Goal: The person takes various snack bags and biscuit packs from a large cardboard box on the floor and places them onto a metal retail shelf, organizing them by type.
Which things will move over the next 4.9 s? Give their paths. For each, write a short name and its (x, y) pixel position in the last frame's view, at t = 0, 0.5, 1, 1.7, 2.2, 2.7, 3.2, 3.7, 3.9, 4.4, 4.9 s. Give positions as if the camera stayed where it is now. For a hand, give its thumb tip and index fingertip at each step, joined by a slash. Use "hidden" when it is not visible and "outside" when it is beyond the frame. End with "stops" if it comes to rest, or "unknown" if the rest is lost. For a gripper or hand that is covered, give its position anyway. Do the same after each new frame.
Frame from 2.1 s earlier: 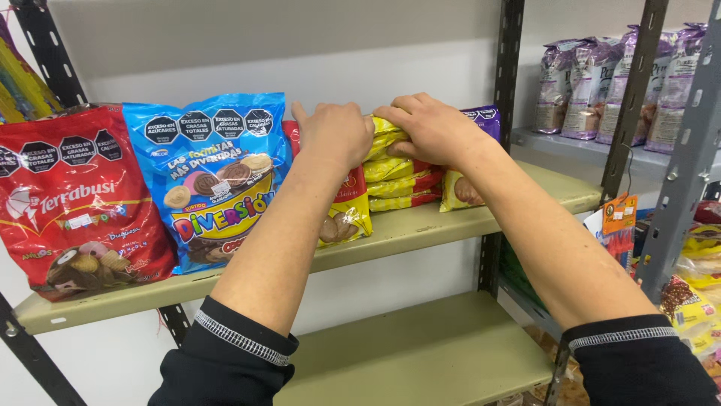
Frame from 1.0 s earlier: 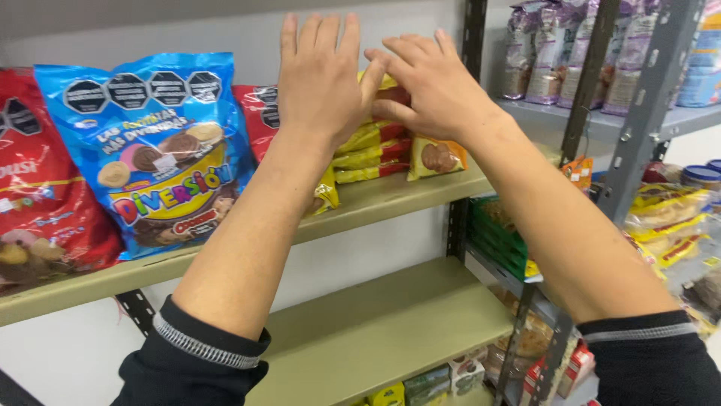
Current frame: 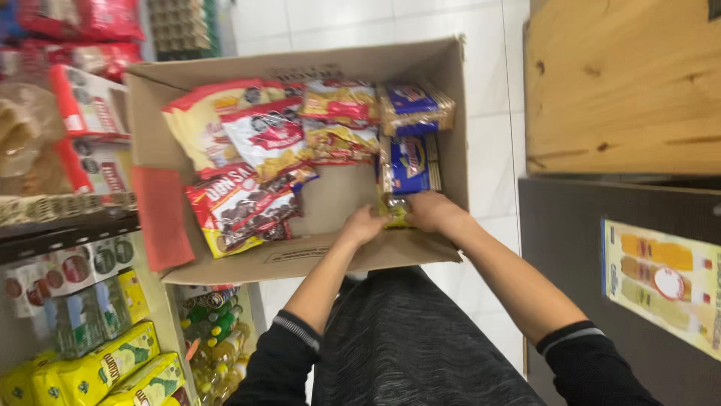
blue, red and yellow 9 de Oro bag: (394, 211) (403, 209) (348, 206) (388, 178) (401, 163) (393, 7) outside outside outside hidden hidden
left hand: (391, 216)/(371, 207) (407, 207)/(395, 208) (347, 231)/(345, 226) (392, 235)/(385, 203) (397, 228)/(391, 197) (388, 122)/(366, 74) (321, 28)/outside (177, 15)/outside outside unknown
right hand: (403, 217)/(407, 209) (397, 224)/(405, 196) (403, 208)/(409, 198) (404, 165)/(402, 169) (406, 131)/(407, 143) outside outside unknown

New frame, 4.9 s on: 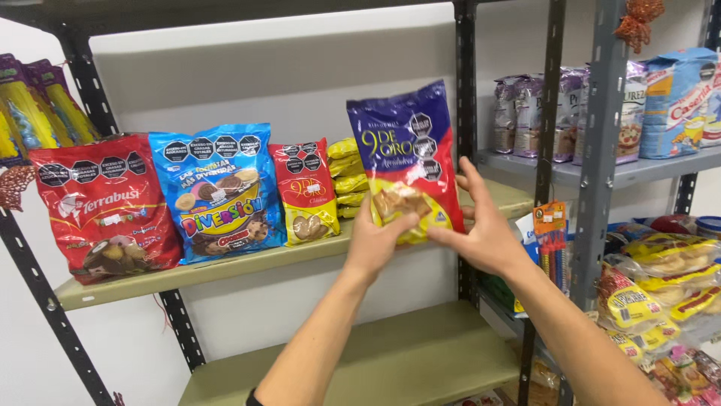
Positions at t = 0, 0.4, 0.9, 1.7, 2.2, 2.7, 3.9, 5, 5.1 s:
blue, red and yellow 9 de Oro bag: (408, 165) (358, 97) (360, 118) (372, 116) stops
left hand: (424, 225)/(398, 194) (379, 115)/(346, 107) (352, 104)/(327, 106) (387, 91)/(354, 79) outside outside outside outside outside
right hand: (428, 236)/(469, 161) (389, 141)/(395, 100) (369, 125)/(373, 102) (392, 119)/(398, 91) outside outside outside outside outside

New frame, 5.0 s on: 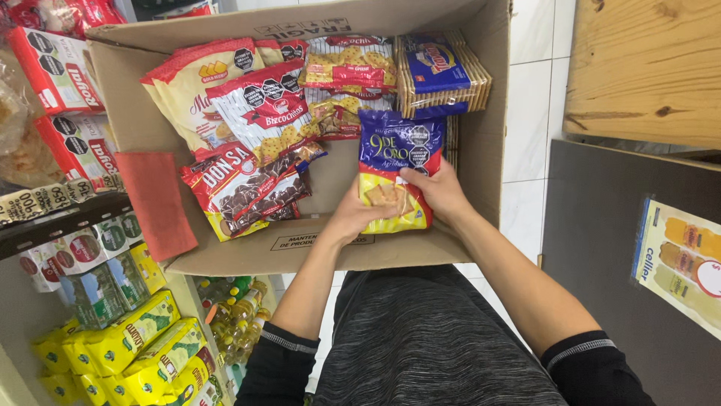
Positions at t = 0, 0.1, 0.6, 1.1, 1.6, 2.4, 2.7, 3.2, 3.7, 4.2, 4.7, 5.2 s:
blue, red and yellow 9 de Oro bag: (398, 171) (398, 170) (405, 173) (392, 163) (356, 140) hidden hidden hidden hidden hidden hidden hidden
left hand: (399, 213)/(386, 173) (399, 212)/(385, 174) (403, 221)/(393, 180) (396, 212)/(383, 175) (372, 180)/(363, 152) outside unknown
right hand: (393, 174)/(404, 158) (396, 171)/(406, 157) (406, 150)/(408, 148) (395, 134)/(395, 130) (367, 105)/(367, 110) unknown

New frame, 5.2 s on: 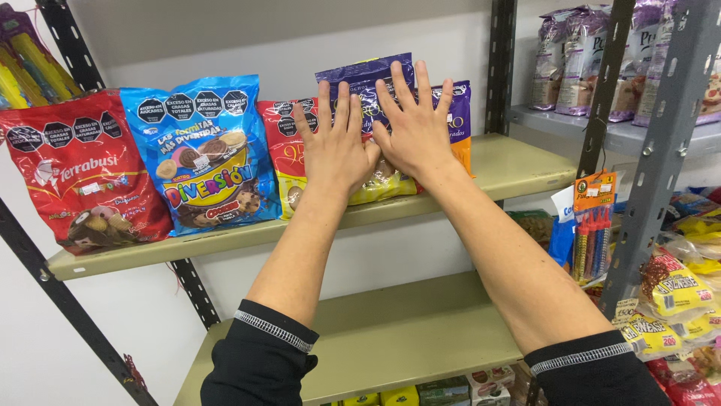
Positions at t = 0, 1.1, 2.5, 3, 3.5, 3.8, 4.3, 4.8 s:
left hand: (374, 136)/(355, 94) (398, 167)/(395, 120) outside outside outside outside outside outside
right hand: (374, 122)/(378, 82) (471, 134)/(480, 109) outside outside outside outside outside outside

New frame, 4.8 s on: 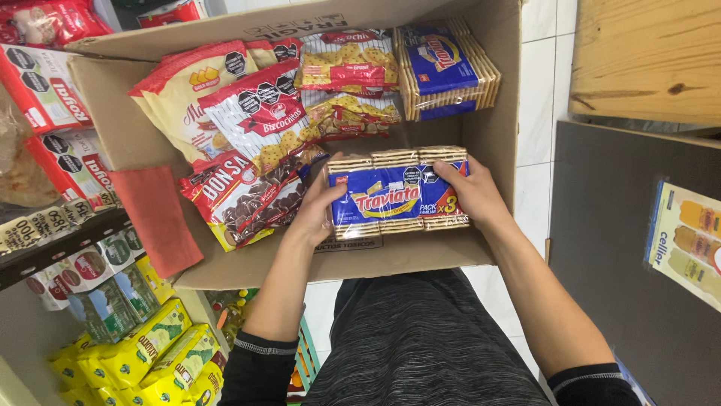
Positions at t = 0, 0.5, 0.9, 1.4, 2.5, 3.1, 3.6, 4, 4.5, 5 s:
blue Traviata cracker pack: (398, 194) (351, 155) (160, 211) hidden hidden hidden hidden hidden hidden hidden
left hand: (348, 190)/(338, 157) (297, 181)/(264, 122) (140, 267)/(77, 223) unknown
right hand: (419, 170)/(427, 175) (418, 137)/(410, 105) (230, 137)/(230, 99) unknown

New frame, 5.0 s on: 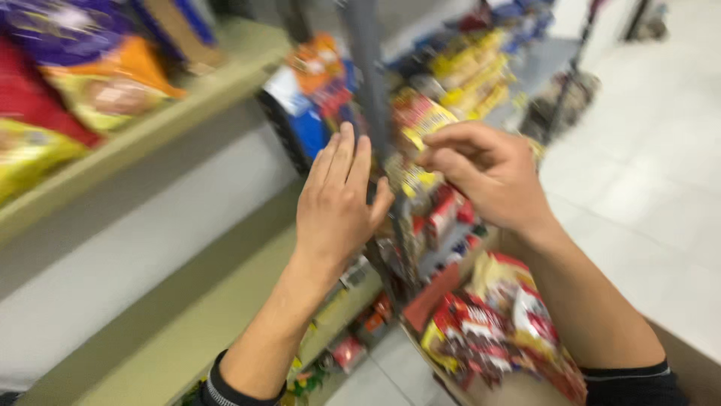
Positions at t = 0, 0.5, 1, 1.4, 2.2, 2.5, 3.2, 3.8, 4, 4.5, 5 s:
blue Traviata cracker pack: hidden outside outside outside outside outside (591, 250) (454, 132) (358, 106) (228, 31) outside
left hand: (379, 181)/(364, 137) outside outside outside (566, 403)/(554, 392) (561, 359)/(552, 346) (544, 253)/(517, 212) (375, 151)/(333, 100) (267, 133)/(212, 73) (171, 51)/outside (230, 71)/(209, 27)
right hand: (434, 151)/(426, 136) outside/(676, 400) outside outside outside outside (627, 275)/(673, 240) (507, 183)/(573, 81) (429, 159)/(490, 41) (296, 119)/(339, 1) (250, 68)/outside

